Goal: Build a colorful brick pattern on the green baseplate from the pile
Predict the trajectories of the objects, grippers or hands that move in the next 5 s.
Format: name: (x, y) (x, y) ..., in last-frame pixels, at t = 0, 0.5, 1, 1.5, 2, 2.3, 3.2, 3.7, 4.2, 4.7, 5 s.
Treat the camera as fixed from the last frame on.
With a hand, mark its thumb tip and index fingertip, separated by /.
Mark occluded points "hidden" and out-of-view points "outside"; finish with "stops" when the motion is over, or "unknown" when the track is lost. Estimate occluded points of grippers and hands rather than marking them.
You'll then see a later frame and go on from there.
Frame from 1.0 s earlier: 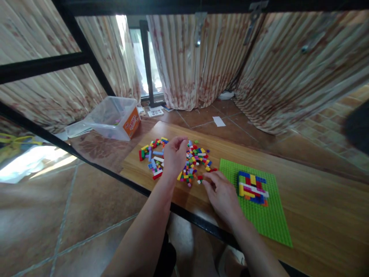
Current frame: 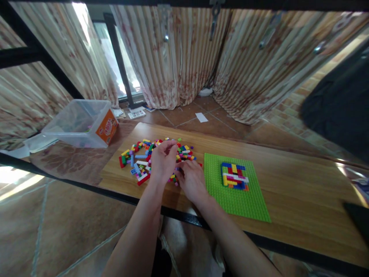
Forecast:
small lavender brick: hidden (197, 159) (247, 166) (250, 181) (246, 180) (246, 180) hidden hidden hidden hidden hidden
small red brick: hidden hidden hidden hidden hidden hidden hidden hidden (196, 165) (228, 170) (235, 174)
left hand: (177, 147)/(179, 144) (185, 151)/(188, 149) (215, 170)/(220, 169) (222, 172)/(225, 172) (223, 173)/(226, 172) (224, 173)/(226, 172) (200, 161)/(204, 160) (180, 178)/(191, 178) (192, 167)/(197, 169) (230, 169)/(228, 168) (240, 171)/(236, 170)
right hand: (176, 171)/(175, 168) (199, 162)/(193, 158) (250, 166)/(245, 164) (252, 180)/(247, 181) (247, 179)/(244, 180) (246, 179)/(244, 181) (251, 172)/(250, 172) (240, 169)/(238, 170) (247, 167)/(245, 168) (235, 178)/(232, 170) (233, 178)/(230, 172)

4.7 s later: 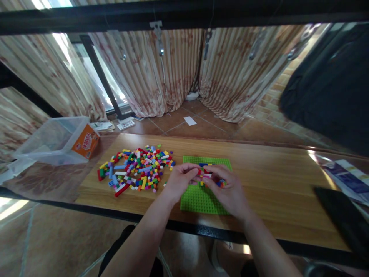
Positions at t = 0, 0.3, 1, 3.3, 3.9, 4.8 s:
small red brick: (199, 172) (205, 174) (222, 178) hidden hidden hidden
left hand: (201, 170)/(201, 169) (209, 171)/(208, 170) (203, 171)/(205, 172) (204, 180)/(202, 175) (202, 181)/(202, 174) (127, 173)/(130, 170)
right hand: (205, 178)/(202, 171) (204, 179)/(202, 173) (223, 177)/(222, 178) (222, 182)/(227, 187) (221, 181)/(225, 185) (214, 173)/(216, 176)

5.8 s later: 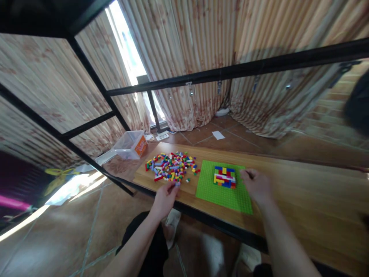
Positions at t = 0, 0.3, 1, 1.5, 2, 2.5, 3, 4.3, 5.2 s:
light blue brick: (178, 184) (217, 187) (232, 181) (228, 183) (227, 183) (228, 184) hidden (228, 184) (228, 184)
left hand: (179, 185)/(180, 186) (220, 186)/(219, 192) (224, 191)/(226, 185) (226, 195)/(228, 185) (226, 196)/(229, 185) (227, 196)/(229, 185) (228, 198)/(230, 186) (170, 166)/(171, 160) (209, 197)/(205, 192)
right hand: (242, 171)/(239, 175) (233, 179)/(229, 178) (231, 183)/(228, 181) (230, 184)/(227, 182) (230, 185)/(227, 182) (228, 177)/(233, 182) (228, 178)/(233, 185) (238, 177)/(239, 182) (212, 190)/(208, 191)

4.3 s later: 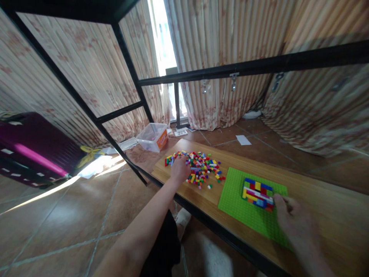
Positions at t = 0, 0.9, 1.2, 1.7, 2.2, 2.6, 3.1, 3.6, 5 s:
small light blue brick: hidden (230, 208) (227, 207) (257, 202) (284, 211) (267, 200) (215, 185) hidden hidden
left hand: (189, 166)/(190, 159) (235, 212)/(229, 204) (232, 214)/(226, 202) (231, 217)/(227, 203) (255, 231)/(253, 215) (251, 215)/(255, 210) (231, 206)/(235, 205) (237, 213)/(245, 210) (230, 203)/(236, 201)
right hand: (274, 196)/(272, 202) (241, 206)/(233, 204) (230, 209)/(223, 210) (257, 207)/(251, 199) (285, 213)/(277, 208) (267, 203)/(263, 198) (217, 188)/(216, 187) (202, 183)/(204, 181) (205, 180)/(203, 180)

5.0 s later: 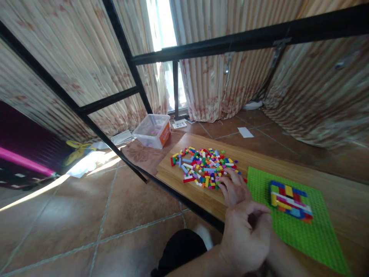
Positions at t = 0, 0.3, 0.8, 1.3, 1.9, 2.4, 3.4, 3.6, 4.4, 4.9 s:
small light green brick: hidden (235, 179) (259, 200) (301, 225) (316, 226) (309, 218) (307, 213) (306, 213) (302, 212) hidden
left hand: (268, 218)/(276, 216) (234, 184)/(234, 179) (267, 197)/(261, 197) (305, 220)/(291, 220) (307, 241)/(299, 223) (325, 254)/(310, 221) (312, 252)/(301, 212) (310, 252)/(297, 211) (313, 254)/(300, 212) (308, 242)/(306, 230)
right hand: (221, 182)/(217, 182) (237, 183)/(231, 181) (262, 200)/(255, 199) (312, 227)/(296, 216) (322, 224)/(314, 221) (312, 223)/(305, 221) (313, 217)/(304, 217) (313, 217)/(304, 214) (311, 213)/(303, 215) (299, 208)/(299, 211)

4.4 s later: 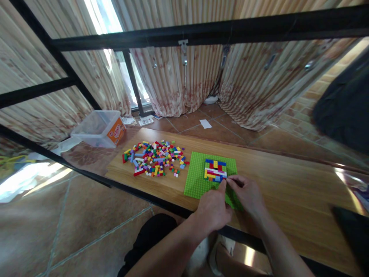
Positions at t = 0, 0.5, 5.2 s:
left hand: (229, 206)/(225, 180) (224, 199)/(226, 192) (139, 164)/(144, 161)

